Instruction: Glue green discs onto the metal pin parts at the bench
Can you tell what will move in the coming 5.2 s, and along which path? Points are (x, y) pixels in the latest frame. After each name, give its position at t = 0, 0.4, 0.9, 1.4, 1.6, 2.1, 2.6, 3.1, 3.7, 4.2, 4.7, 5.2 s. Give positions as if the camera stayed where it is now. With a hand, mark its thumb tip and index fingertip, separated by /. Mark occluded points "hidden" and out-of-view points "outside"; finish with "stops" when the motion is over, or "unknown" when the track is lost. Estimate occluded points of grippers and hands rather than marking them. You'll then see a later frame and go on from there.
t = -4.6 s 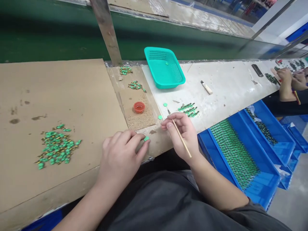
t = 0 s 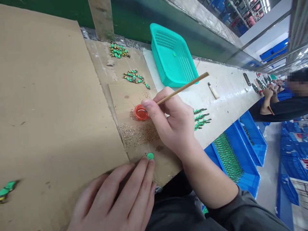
wooden glue applicator stick: (176, 92) (185, 91) (211, 170) (206, 167) (203, 166) (204, 161) (205, 140) (215, 160) (210, 175) (208, 176) (214, 213) (237, 220)
small green disc: (151, 156) (151, 156) (151, 154) (151, 154) (151, 154) (151, 154) (151, 153) (152, 162) (151, 160) stops
left hand: (149, 185)/(155, 160) (151, 186)/(155, 162) (150, 196)/(156, 166) (147, 198)/(155, 169) (147, 199)/(155, 169) (151, 196)/(156, 167) (151, 184)/(157, 158) (147, 199)/(150, 183) unknown
right hand: (143, 101)/(150, 116) (148, 100)/(154, 116) (164, 166)/(168, 172) (158, 162)/(164, 170) (158, 162)/(164, 172) (160, 159)/(166, 168) (188, 137)/(185, 148) (194, 154)/(184, 159) (188, 168)/(176, 173) (186, 170)/(175, 177) outside outside

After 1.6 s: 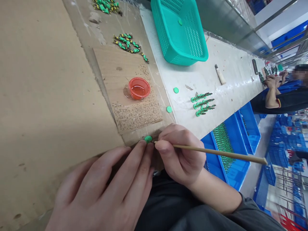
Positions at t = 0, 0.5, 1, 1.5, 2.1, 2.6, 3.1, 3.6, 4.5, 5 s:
wooden glue applicator stick: (209, 151) (211, 146) (212, 123) (221, 145) (213, 161) (211, 162) (219, 200) (245, 209) (213, 133) (211, 128)
small green disc: (148, 139) (148, 139) (148, 137) (149, 147) (148, 144) stops
left hand: (143, 182)/(152, 154) (147, 179)/(153, 152) (147, 168)/(155, 143) (143, 183)/(147, 168) unknown
right hand: (156, 146)/(163, 156) (159, 143)/(166, 152) (194, 118)/(187, 132) (198, 138)/(185, 143) (190, 153)/(177, 158) (188, 155)/(175, 162) (179, 226)/(167, 228) unknown

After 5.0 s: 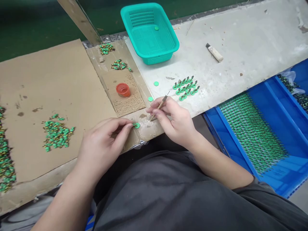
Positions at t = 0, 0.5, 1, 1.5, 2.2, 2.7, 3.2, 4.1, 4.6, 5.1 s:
wooden glue applicator stick: (160, 106) (154, 111) (155, 105) (148, 106) (142, 112) (155, 102) (151, 109) (157, 100) (145, 101) (135, 103)
left hand: (129, 124)/(131, 125) (134, 126)/(135, 126) (136, 125)/(137, 125) (135, 124)/(136, 124) (135, 125)/(136, 125) (135, 126)/(137, 125) (135, 126)/(136, 124) (135, 128)/(135, 122) (137, 127)/(136, 126) (138, 126)/(136, 128)
right hand: (153, 111)/(151, 110) (149, 118)/(147, 120) (145, 120)/(147, 125) (136, 120)/(141, 126) (132, 126)/(132, 127) (139, 118)/(143, 125) (137, 124)/(137, 126) (141, 115)/(144, 120) (136, 121)/(137, 124) (134, 119)/(131, 121)

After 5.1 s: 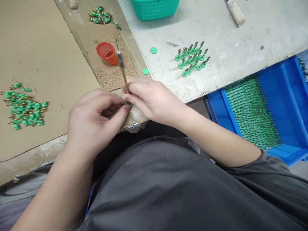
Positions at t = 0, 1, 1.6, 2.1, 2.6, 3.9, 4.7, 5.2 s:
wooden glue applicator stick: (123, 71) (163, 87) (196, 111) (209, 112) (214, 101) (141, 37) outside outside
small green disc: (130, 105) (110, 119) (180, 74) hidden hidden hidden hidden hidden
small green disc: (145, 71) (145, 71) (145, 71) (145, 71) hidden (117, 97) (125, 100) (129, 102)
green and gold pin part: (128, 103) (101, 108) (180, 69) hidden hidden hidden hidden hidden
left hand: (128, 105)/(127, 107) (91, 93)/(99, 105) (180, 69)/(176, 75) (217, 59)/(210, 65) (143, 64)/(143, 68) (118, 110)/(118, 102) (122, 123)/(126, 108) (123, 126)/(128, 112)
right hand: (122, 94)/(118, 97) (148, 94)/(149, 99) (182, 115)/(178, 121) (196, 115)/(193, 120) (206, 117)/(202, 124) (127, 18)/(120, 39) (66, 16)/(98, 47) (69, 17)/(96, 47)

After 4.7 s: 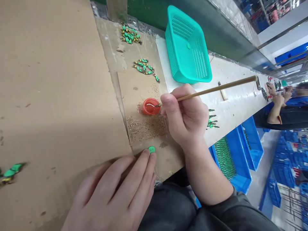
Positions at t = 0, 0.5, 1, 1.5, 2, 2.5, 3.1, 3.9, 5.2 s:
wooden glue applicator stick: (205, 92) (204, 91) (229, 172) (222, 176) (213, 173) (211, 163) (202, 126) (193, 86) (211, 176)
left hand: (145, 182)/(155, 162) (141, 183)/(155, 165) (143, 185)/(157, 163) (141, 187)/(158, 166) (144, 189)/(158, 165) (145, 187)/(158, 162) (150, 181)/(158, 155) (151, 180)/(157, 155) (149, 187)/(156, 159)
right hand: (165, 97)/(160, 109) (162, 95)/(159, 109) (166, 158)/(164, 158) (161, 163)/(163, 162) (169, 160)/(168, 167) (169, 156)/(165, 162) unknown

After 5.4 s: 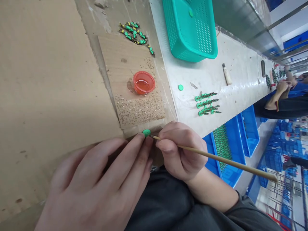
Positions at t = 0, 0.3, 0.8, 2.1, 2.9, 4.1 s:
wooden glue applicator stick: (213, 157) (210, 156) (211, 148) (218, 140) (221, 146) (223, 141)
small green disc: (146, 133) (146, 133) (146, 132) (146, 140) stops
left hand: (143, 173)/(150, 145) (143, 172)/(151, 144) (140, 171)/(153, 145) (110, 173)/(121, 157) unknown
right hand: (161, 146)/(162, 152) (159, 145)/(161, 152) (163, 141)/(161, 148) (216, 142)/(192, 142) (213, 148)/(184, 143) (218, 146)/(219, 140)

